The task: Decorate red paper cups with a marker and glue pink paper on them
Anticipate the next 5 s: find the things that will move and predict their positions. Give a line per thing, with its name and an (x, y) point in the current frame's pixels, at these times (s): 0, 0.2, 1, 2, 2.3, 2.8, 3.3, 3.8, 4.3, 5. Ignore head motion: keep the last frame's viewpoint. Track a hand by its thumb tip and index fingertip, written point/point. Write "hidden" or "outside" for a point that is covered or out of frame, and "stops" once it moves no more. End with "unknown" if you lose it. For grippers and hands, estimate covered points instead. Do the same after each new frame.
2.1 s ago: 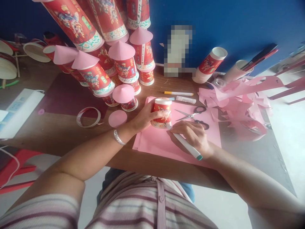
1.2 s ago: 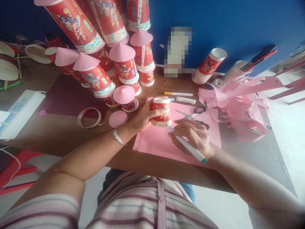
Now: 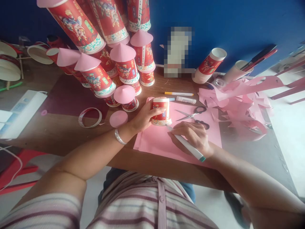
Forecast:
left hand: (169, 108)/(165, 109) (169, 109)/(165, 109) (168, 109)/(167, 102) (167, 109)/(165, 106) (167, 109)/(166, 106) (167, 110)/(167, 105) (167, 110)/(167, 107) (167, 110)/(168, 105) stops

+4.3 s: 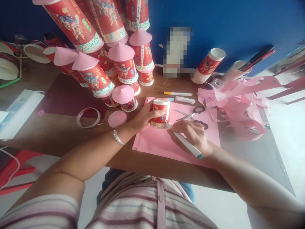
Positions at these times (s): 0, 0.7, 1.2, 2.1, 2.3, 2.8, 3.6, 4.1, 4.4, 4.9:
left hand: (167, 112)/(168, 107) (167, 113)/(169, 105) (167, 112)/(167, 106) (167, 112)/(167, 107) (167, 112)/(168, 106) (167, 110)/(164, 111) (165, 106)/(167, 101) (167, 108)/(164, 109) (167, 110)/(167, 109) (168, 111)/(168, 108)
right hand: (171, 128)/(170, 133) (170, 128)/(170, 132) (171, 130)/(170, 135) (171, 129)/(169, 133) (171, 131)/(168, 135) (169, 132)/(169, 137) (167, 134)/(168, 141) (170, 132)/(169, 135) (170, 130)/(169, 135) (169, 129)/(169, 134)

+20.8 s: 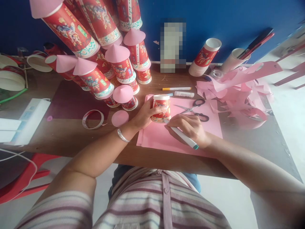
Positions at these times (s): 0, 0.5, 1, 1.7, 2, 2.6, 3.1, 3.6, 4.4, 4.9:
right hand: (170, 124)/(167, 128) (170, 124)/(169, 130) (170, 125)/(170, 130) (168, 129)/(169, 133) (167, 130)/(167, 135) (169, 125)/(170, 129) (170, 124)/(170, 130) (170, 126)/(170, 131) (169, 125)/(168, 129) (169, 127)/(170, 131)

